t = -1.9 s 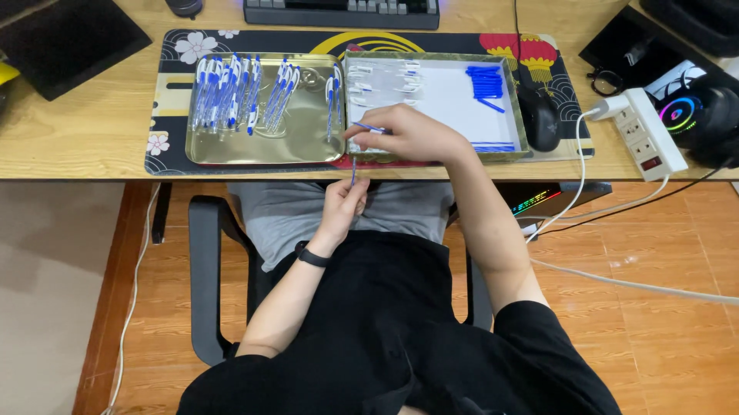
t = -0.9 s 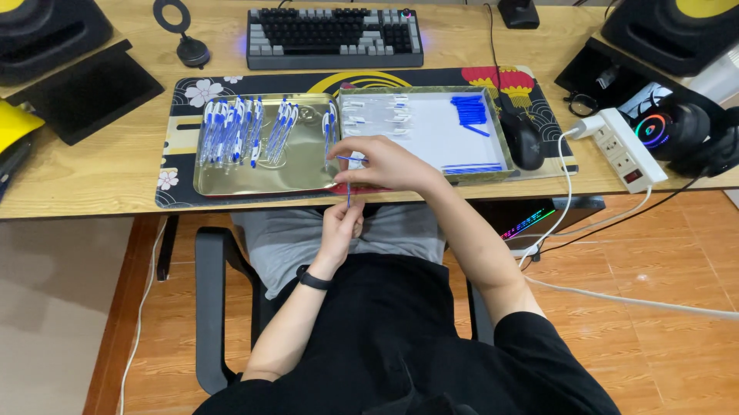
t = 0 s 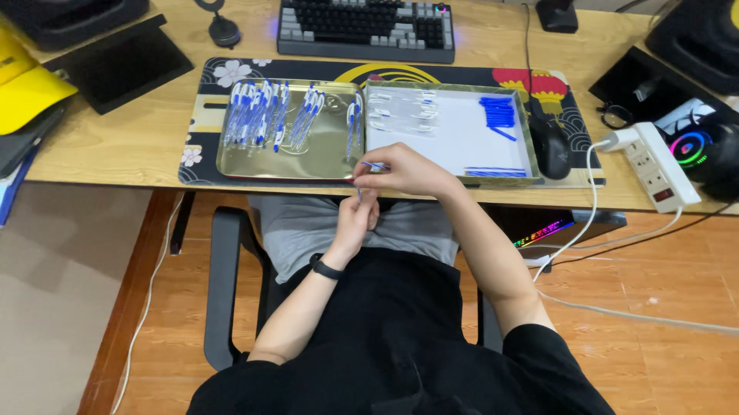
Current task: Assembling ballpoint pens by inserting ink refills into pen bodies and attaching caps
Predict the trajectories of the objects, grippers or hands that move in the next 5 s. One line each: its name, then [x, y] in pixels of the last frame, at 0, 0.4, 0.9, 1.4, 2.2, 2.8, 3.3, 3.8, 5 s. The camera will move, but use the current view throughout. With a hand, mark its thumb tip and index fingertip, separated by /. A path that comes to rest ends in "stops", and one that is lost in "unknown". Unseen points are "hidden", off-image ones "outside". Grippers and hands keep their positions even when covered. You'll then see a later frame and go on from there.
blue ink refill: [359, 194] [365, 194] [368, 197] [350, 199] [468, 144] [487, 162] [490, 170] hidden hidden
blue ink refill: [374, 165] [403, 126] [392, 135] [376, 207] [474, 137] [492, 146] [494, 150] [522, 116] [465, 156]
left hand: [373, 191]/[377, 214] [380, 194]/[381, 218] [383, 199]/[386, 217] [378, 206]/[377, 217] [415, 245]/[416, 244] [416, 257]/[414, 259] [414, 259]/[413, 261] [363, 171]/[371, 164] [334, 166]/[331, 166]
right hand: [356, 186]/[353, 178] [382, 139]/[380, 135] [387, 139]/[391, 138] [357, 218]/[350, 211] [463, 148]/[464, 145] [489, 168]/[492, 164] [490, 170]/[492, 167] [519, 131]/[509, 131] [464, 171]/[448, 163]

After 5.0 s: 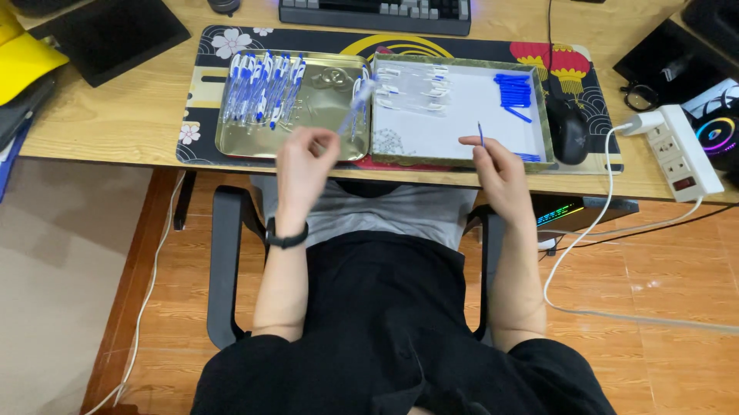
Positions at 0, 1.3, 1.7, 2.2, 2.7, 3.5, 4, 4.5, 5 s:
blue ink refill: [480, 135] [443, 200] [428, 204] [450, 186] [462, 174] [491, 182] [447, 185] [447, 186] [459, 184]
clear pen barrel with white clip: [356, 107] [390, 180] [389, 172] [400, 181] [392, 184] [411, 199] [389, 195] [398, 204] [382, 187]
blue pen plunger: hidden [390, 153] [373, 156] [392, 170] [394, 178] [448, 184] [418, 190] [417, 192] [417, 184]
left hand: [339, 143]/[336, 142] [389, 173]/[396, 165] [389, 172]/[392, 161] [403, 187]/[400, 173] [402, 189]/[390, 181] [414, 207]/[418, 193] [411, 202]/[412, 197] [410, 205]/[412, 201] [399, 183]/[403, 192]
right hand: [478, 150]/[461, 142] [411, 186]/[403, 176] [402, 188]/[395, 179] [409, 183]/[409, 178] [443, 172]/[422, 162] [459, 175]/[452, 173] [418, 185]/[412, 185] [416, 187]/[416, 185] [425, 185]/[424, 176]

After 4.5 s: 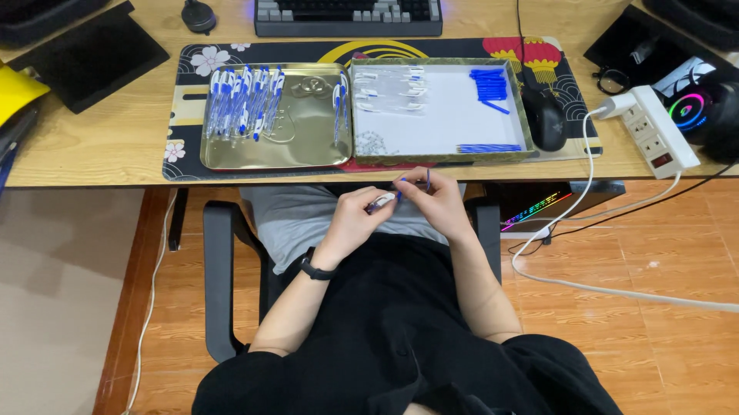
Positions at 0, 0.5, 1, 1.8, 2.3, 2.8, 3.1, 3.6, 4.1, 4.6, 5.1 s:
blue ink refill: [428, 180] [440, 177] [403, 192] [430, 152] [447, 126] [451, 143] [453, 152] [456, 167] [471, 141] [432, 90] [401, 107]
clear pen barrel with white clip: [382, 202] [366, 186] [366, 187] [373, 185] [378, 181] [378, 191] [380, 185] [414, 165] [450, 120] [414, 79] [404, 98]
blue pen plunger: [400, 189] [399, 180] [388, 184] [496, 75] hidden hidden hidden hidden hidden hidden hidden
blue ink refill: hidden hidden hidden hidden hidden hidden hidden [400, 171] [403, 170] [380, 151] [377, 148]
left hand: [395, 202]/[396, 198] [381, 182]/[387, 190] [387, 189]/[387, 175] [383, 182]/[393, 176] [380, 180]/[390, 177] [358, 171]/[367, 162] [357, 172]/[357, 154] [378, 182]/[379, 172] [391, 196]/[394, 186] [376, 183]/[378, 173] [372, 179]/[376, 172]
right hand: [399, 184]/[398, 182] [407, 181]/[405, 172] [408, 192]/[394, 180] [495, 80]/[497, 70] [435, 131]/[428, 124] [400, 208]/[403, 195] [403, 202]/[402, 188] [422, 166]/[422, 156] [434, 131]/[429, 119] [420, 94]/[421, 85] [404, 117]/[402, 113]

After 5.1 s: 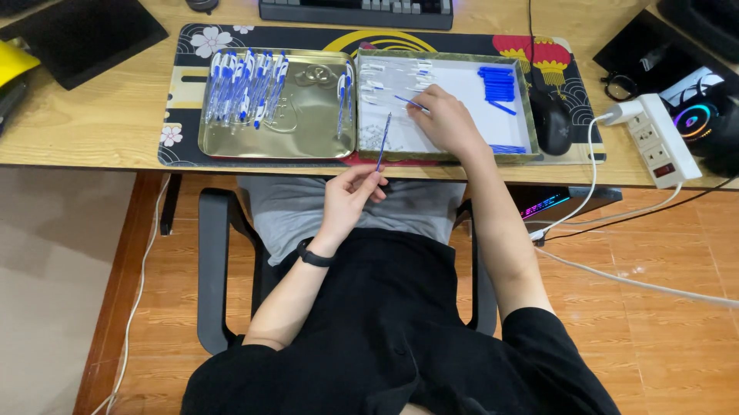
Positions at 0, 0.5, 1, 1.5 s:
blue ink refill: [410, 103] [394, 103] [394, 103] [409, 118]
right hand: [412, 113]/[411, 108] [408, 110]/[406, 105] [409, 112]/[404, 103] [388, 121]/[384, 107]

